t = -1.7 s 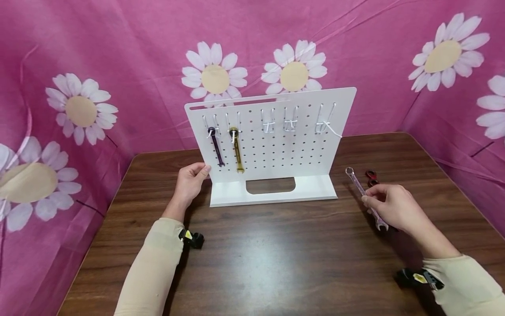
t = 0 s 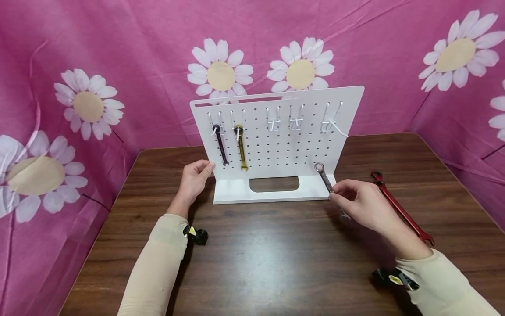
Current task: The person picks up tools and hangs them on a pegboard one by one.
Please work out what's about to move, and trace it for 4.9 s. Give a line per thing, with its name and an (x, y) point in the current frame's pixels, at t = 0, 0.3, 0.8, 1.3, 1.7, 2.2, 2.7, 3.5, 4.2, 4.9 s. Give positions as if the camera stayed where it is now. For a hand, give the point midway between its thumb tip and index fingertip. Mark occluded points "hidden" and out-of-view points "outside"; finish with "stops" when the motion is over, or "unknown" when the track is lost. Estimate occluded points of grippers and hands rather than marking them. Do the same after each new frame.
silver combination wrench: (331, 190) (326, 188) (311, 186) (294, 179) (285, 171) (279, 163) (275, 159) (276, 148) (273, 145) (273, 145)
right hand: (339, 196) (332, 194) (316, 190) (300, 184) (291, 176) (284, 167) (281, 161) (283, 150) (288, 157) (302, 167)

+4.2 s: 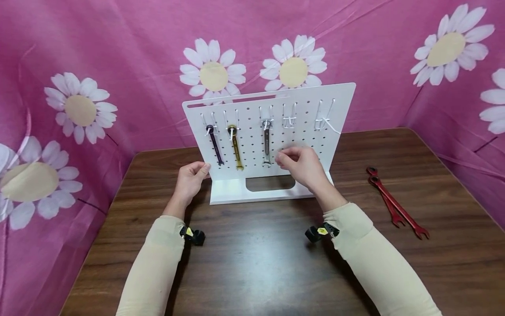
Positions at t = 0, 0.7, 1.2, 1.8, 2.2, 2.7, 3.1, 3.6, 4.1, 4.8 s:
right hand: (283, 156) (296, 165) (316, 170) (338, 180) (355, 184) (372, 187) (394, 190) (406, 196) (402, 204) (407, 205)

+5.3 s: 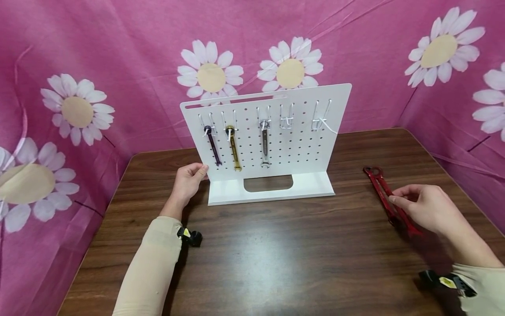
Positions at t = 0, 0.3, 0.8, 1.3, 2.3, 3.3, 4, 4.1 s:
red ratcheting wrench: (391, 201) (385, 199) (361, 196) (345, 191) (317, 172) (294, 159) (291, 154) (290, 153)
right hand: (400, 198) (390, 196) (367, 193) (351, 189) (323, 172) (299, 160) (296, 154) (295, 152)

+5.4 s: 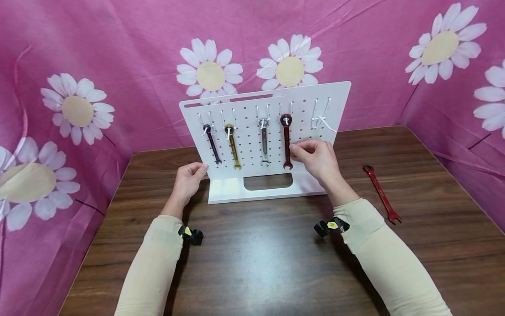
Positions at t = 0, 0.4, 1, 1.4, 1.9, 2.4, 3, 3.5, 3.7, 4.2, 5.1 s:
right hand: (298, 147) (307, 154) (317, 164) (334, 170) (363, 175) (387, 179) (390, 194) (390, 196) (390, 197) (391, 192) (390, 187)

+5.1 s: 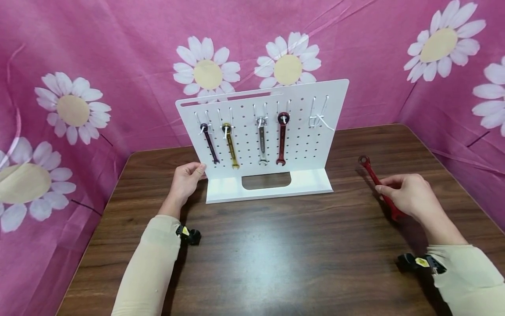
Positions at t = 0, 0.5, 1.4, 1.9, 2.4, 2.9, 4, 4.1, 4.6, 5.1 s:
red combination wrench: (380, 187) (378, 186) (367, 178) (362, 176) (353, 171) (336, 167) (317, 146) (317, 145) (315, 141) (315, 140)
right hand: (388, 186) (383, 185) (370, 180) (365, 179) (356, 176) (339, 169) (321, 147) (320, 146) (320, 145) (324, 152)

